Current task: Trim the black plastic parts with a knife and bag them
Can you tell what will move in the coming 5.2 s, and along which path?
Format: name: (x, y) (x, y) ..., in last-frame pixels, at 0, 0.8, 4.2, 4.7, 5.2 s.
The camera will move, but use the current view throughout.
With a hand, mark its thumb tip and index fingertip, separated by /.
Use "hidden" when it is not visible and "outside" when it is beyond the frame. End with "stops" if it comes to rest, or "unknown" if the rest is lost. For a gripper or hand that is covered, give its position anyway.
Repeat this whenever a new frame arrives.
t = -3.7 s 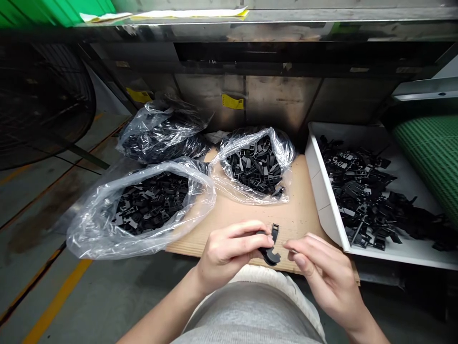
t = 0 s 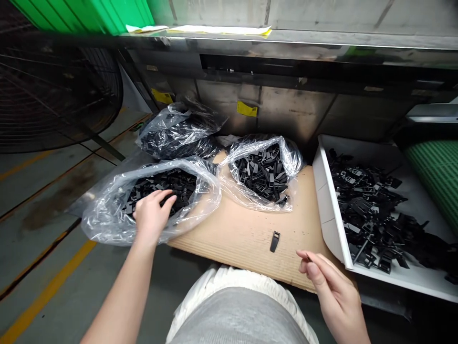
flat black plastic clip: (275, 241) (275, 248) (290, 259) (291, 257) (292, 243)
left hand: (188, 194)/(193, 192) (277, 256)/(278, 259) unknown
right hand: (308, 267)/(297, 255) (296, 251)/(289, 244) (299, 247)/(301, 261) (299, 246)/(303, 261) (307, 243)/(305, 253)

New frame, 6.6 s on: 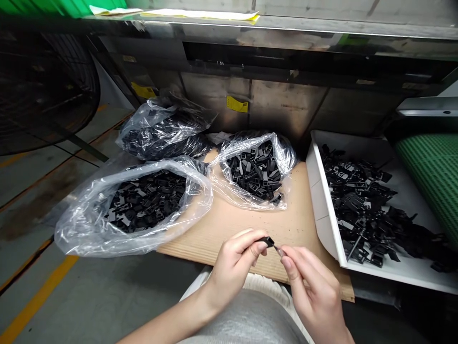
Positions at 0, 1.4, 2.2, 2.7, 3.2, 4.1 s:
utility knife: (282, 254) (285, 262) (299, 276) (301, 268) (303, 260) (308, 290)
flat black plastic clip: (266, 242) (271, 256) (276, 271) (281, 269) (292, 279) (290, 266)
left hand: (265, 244)/(272, 249) (269, 252)/(274, 265) (278, 265)/(278, 284) (283, 263)/(282, 282) (292, 272)/(291, 292) (293, 263)/(297, 273)
right hand: (289, 262)/(279, 253) (288, 272)/(275, 264) (289, 269)/(283, 287) (303, 274)/(289, 273) (306, 268)/(290, 259) (308, 244)/(304, 252)

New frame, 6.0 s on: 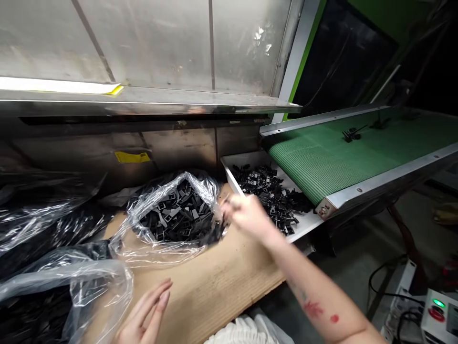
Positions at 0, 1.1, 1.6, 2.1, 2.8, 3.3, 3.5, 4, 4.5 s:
utility knife: (226, 203) (284, 255) hidden (239, 271) (213, 268) (200, 307) (192, 316) (205, 294) (205, 309)
curved black plastic part: hidden (183, 300) (183, 296) (183, 291) (164, 337) (166, 319) (165, 314) (152, 323) (159, 326)
left hand: (165, 299)/(169, 284) (188, 299)/(191, 292) unknown
right hand: (225, 203)/(226, 208) (266, 252)/(265, 253) unknown

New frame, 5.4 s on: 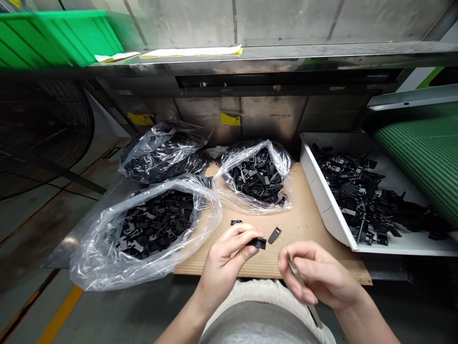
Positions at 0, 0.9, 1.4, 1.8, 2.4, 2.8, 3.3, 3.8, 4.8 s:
utility knife: (301, 282) (296, 262) (294, 252) (289, 272) (309, 266) (311, 260) (310, 266) (313, 282) (291, 277)
curved black plastic part: (258, 244) (258, 249) (262, 250) (260, 256) (259, 270) (259, 275) (261, 281) (260, 284) (175, 219)
left hand: (257, 246)/(268, 238) (260, 254)/(270, 249) (262, 256)/(269, 243) (254, 249)/(264, 259) (261, 253)/(252, 281) (264, 252)/(249, 277) (266, 260)/(254, 288) (264, 261)/(252, 290) (187, 219)/(190, 212)
right hand: (291, 260)/(279, 272) (278, 259)/(271, 257) (295, 254)/(282, 253) (287, 276)/(274, 263) (277, 276)/(271, 271) (285, 282)/(275, 274) (282, 284)/(273, 277) (289, 305)/(271, 288) (287, 254)/(279, 255)

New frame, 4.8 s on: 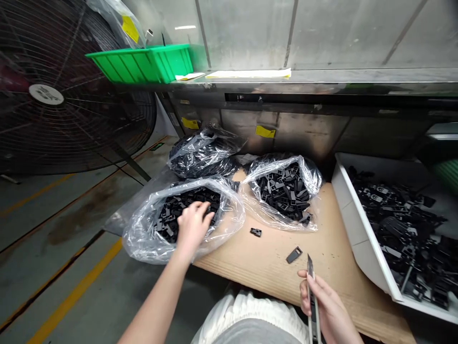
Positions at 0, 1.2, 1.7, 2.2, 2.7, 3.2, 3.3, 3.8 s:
utility knife: (313, 301) (339, 270) (313, 270) (314, 261) (316, 271) (313, 270) (312, 272) (310, 296)
curved black plastic part: (255, 231) (292, 262) (291, 259) (291, 253) (288, 245) (289, 258) (289, 259) (292, 262)
left hand: (216, 214)/(218, 208) (295, 273)/(301, 262) (292, 267)/(302, 255) (294, 258)/(296, 248) (292, 251)/(289, 241) (292, 264)/(300, 258) (290, 265)/(300, 259) (290, 267)/(303, 263)
right hand: (311, 275)/(301, 274) (337, 275)/(326, 267) (308, 264)/(299, 280) (306, 252)/(302, 260) (315, 277)/(303, 263) (313, 276)/(301, 261) (310, 276)/(296, 265) (304, 283)/(295, 303)

